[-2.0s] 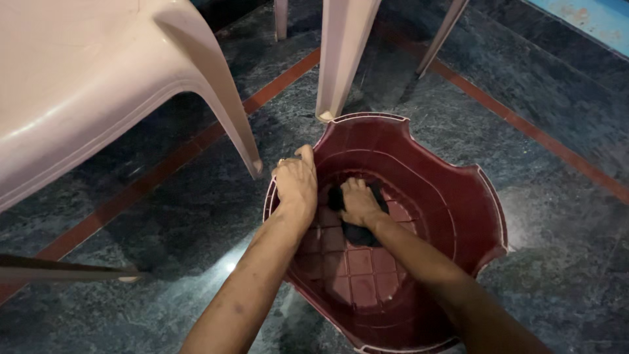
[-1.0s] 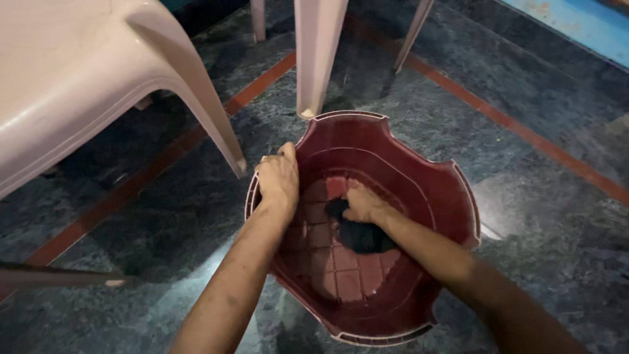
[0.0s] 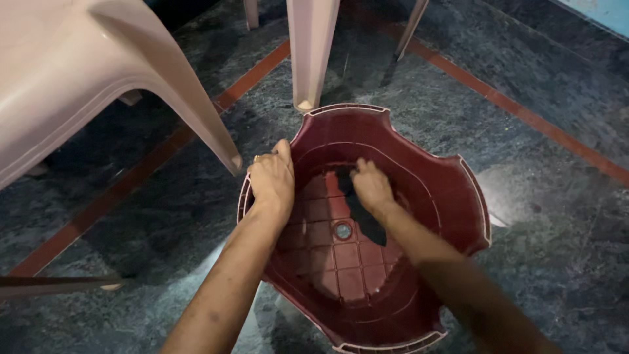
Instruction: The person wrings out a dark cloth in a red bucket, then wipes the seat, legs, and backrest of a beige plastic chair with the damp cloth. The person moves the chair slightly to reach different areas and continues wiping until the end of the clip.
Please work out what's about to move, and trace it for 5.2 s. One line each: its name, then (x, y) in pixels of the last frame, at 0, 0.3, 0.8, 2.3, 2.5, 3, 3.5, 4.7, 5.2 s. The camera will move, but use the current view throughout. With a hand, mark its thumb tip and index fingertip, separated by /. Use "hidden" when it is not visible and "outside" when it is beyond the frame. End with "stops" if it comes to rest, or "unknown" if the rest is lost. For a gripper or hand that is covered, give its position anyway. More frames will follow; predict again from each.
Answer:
dark red plastic bucket-shaped stool: (360, 228) (361, 227) (362, 223) (385, 209) (384, 206) (382, 213) (382, 227) stops
dark cloth: (361, 206) (364, 204) (365, 215) (353, 211) (345, 210) (343, 203) (342, 220) (345, 200) (344, 200)
left hand: (278, 160)/(274, 154) (279, 162)/(275, 154) (277, 164)/(271, 153) (297, 175)/(274, 157) (292, 167)/(287, 164) (283, 165)/(281, 165) (289, 167)/(289, 168) (285, 167)/(287, 160) (286, 165)/(286, 161)
right hand: (358, 180)/(355, 174) (353, 204)/(353, 181) (363, 205)/(352, 193) (353, 198)/(342, 185) (338, 197)/(328, 185) (331, 205)/(326, 199) (332, 201)/(326, 193) (336, 208)/(328, 182) (335, 199)/(325, 184)

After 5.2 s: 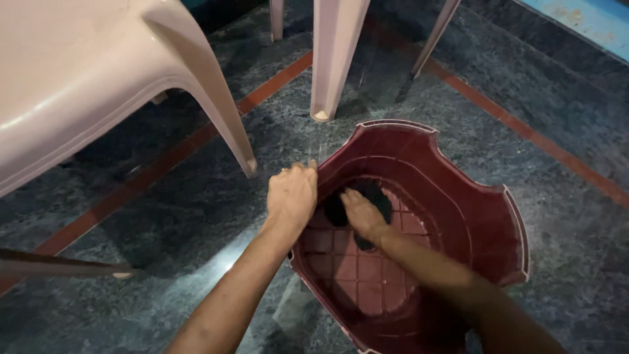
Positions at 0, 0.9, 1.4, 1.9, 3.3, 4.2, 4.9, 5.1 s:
dark red plastic bucket-shaped stool: (403, 242) (392, 239) (395, 240) (393, 244) (392, 228) stops
dark cloth: (360, 209) (374, 207) (356, 206) (359, 213) (363, 199) (371, 211) (383, 215) (384, 220)
left hand: (309, 172)/(309, 168) (297, 199)/(290, 197) (314, 184)/(311, 169) (311, 185)/(312, 167) (302, 187)/(291, 159) stops
right hand: (352, 208)/(342, 192) (376, 200)/(377, 180) (343, 213)/(338, 191) (350, 207)/(343, 205) (363, 206)/(346, 182) (366, 232)/(358, 224) (380, 228)/(363, 204) (384, 230)/(366, 214)

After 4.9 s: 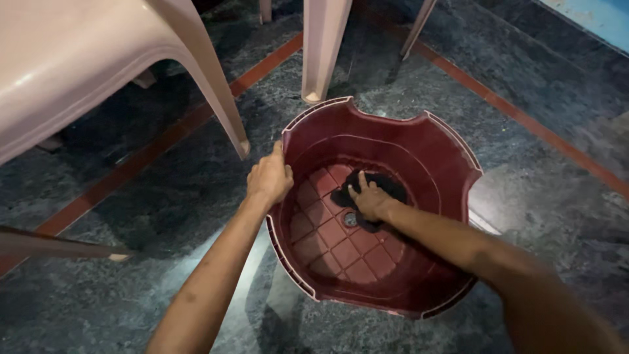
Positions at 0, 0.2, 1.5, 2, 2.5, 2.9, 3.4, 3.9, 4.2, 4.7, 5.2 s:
dark red plastic bucket-shaped stool: (372, 208) (374, 207) (368, 195) (378, 208) (377, 204) (372, 214) (371, 210) (370, 213) (378, 208) (389, 205) (410, 215)
dark cloth: (370, 197) (371, 201) (375, 213) (330, 148) (293, 206) (306, 165) (286, 224) (302, 180) (309, 160) (327, 220) (344, 155)
left hand: (287, 169)/(277, 140) (287, 167)/(276, 141) (281, 162)/(270, 137) (281, 149)/(279, 143) (290, 127)/(296, 107) (291, 129)/(301, 111) (290, 126)/(298, 108) (292, 128)/(299, 108) (295, 129)/(303, 110) (279, 163)/(266, 129) (313, 152)/(319, 152)
right hand: (367, 209)/(350, 188) (371, 210)/(353, 196) (364, 214)/(356, 198) (359, 120)/(344, 120) (296, 194)/(301, 176) (317, 147)/(316, 146) (289, 195)/(289, 205) (327, 128)/(314, 135) (305, 147)/(293, 154) (324, 206)/(325, 191) (351, 136)/(358, 134)

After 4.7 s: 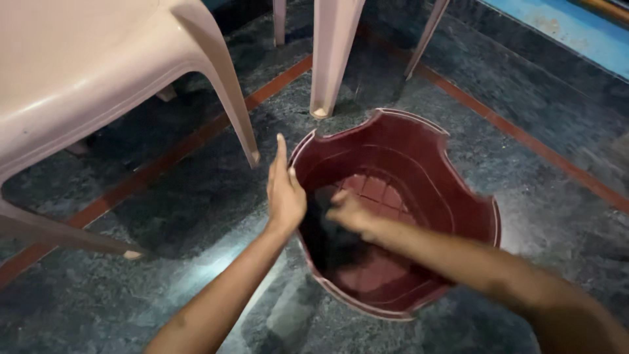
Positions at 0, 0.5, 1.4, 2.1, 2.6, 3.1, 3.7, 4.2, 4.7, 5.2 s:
dark red plastic bucket-shaped stool: (391, 212) (411, 224) (409, 208) (408, 210) (408, 212) (399, 220) stops
dark cloth: (331, 228) (350, 166) (356, 157) (323, 203) (321, 199) (300, 202) (312, 205) (317, 181) (322, 219) (352, 182)
left hand: (290, 168)/(281, 136) (321, 160)/(326, 161) (320, 162)/(322, 157) (314, 166)/(319, 159) (317, 189)/(301, 212) (302, 158)/(313, 145) stops
right hand: (328, 214)/(330, 200) (357, 148)/(364, 147) (356, 138)/(349, 144) (336, 158)/(322, 166) (323, 188)/(316, 181) (303, 197)/(303, 185) (309, 224)/(307, 192) (322, 157)/(318, 156) (311, 228)/(309, 219) (331, 155)/(330, 151)

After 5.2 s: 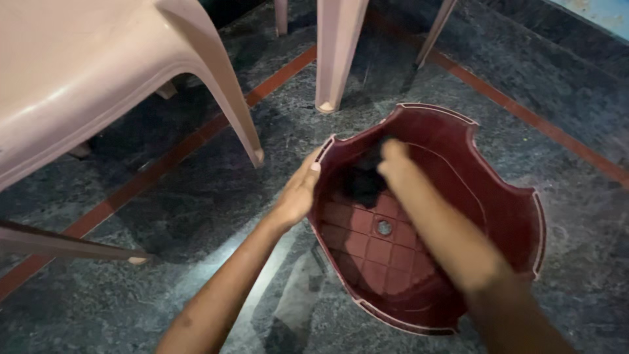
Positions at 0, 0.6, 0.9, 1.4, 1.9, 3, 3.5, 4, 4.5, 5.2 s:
dark red plastic bucket-shaped stool: (419, 218) (421, 219) (419, 216) (415, 202) (428, 231) (429, 239) (436, 239) (429, 236) (440, 222) (429, 234)
dark cloth: (366, 179) (326, 190) (342, 161) (325, 185) (360, 198) (342, 192) (374, 161) (351, 185) (409, 154) (377, 210)
left hand: (315, 162)/(324, 145) (315, 161)/(324, 143) (315, 162)/(323, 144) (312, 168)/(314, 146) (323, 235)/(312, 249) (358, 139)/(367, 133) (354, 148)/(361, 141) (349, 155)/(347, 140) (347, 156)/(340, 142) (351, 153)/(348, 138)
right hand: (343, 151)/(341, 146) (317, 198)/(317, 164) (354, 128)/(361, 121) (318, 195)/(312, 166) (377, 184)/(368, 171) (347, 184)/(355, 165) (378, 156)/(387, 141) (350, 159)/(354, 156) (413, 139)/(421, 133) (378, 204)/(370, 193)

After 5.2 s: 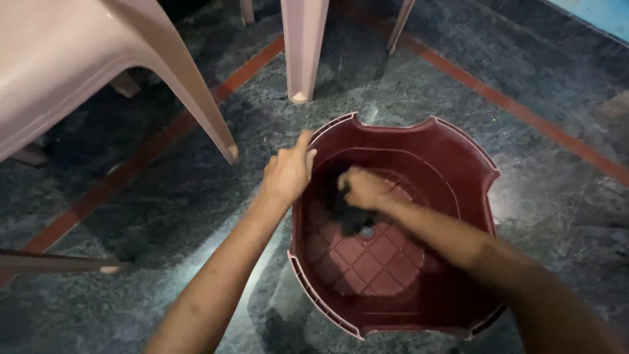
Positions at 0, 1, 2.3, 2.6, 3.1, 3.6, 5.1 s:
dark red plastic bucket-shaped stool: (393, 226) (390, 215) (393, 211) (406, 215) (398, 210) (403, 197) (316, 159)
dark cloth: (348, 205) (343, 208) (387, 202) (454, 163) (473, 168) (539, 78) (386, 139)
left hand: (312, 151)/(309, 136) (312, 139)/(306, 129) (320, 149)/(317, 107) (409, 186)/(400, 158) (482, 292)/(464, 268) (425, 134)/(401, 134) (229, 152)/(210, 152)
right hand: (349, 199)/(341, 188) (340, 229)/(325, 196) (414, 195)/(382, 191) (495, 171)/(441, 152) (519, 180)/(466, 155) (578, 112)/(586, 49) (402, 158)/(407, 116)

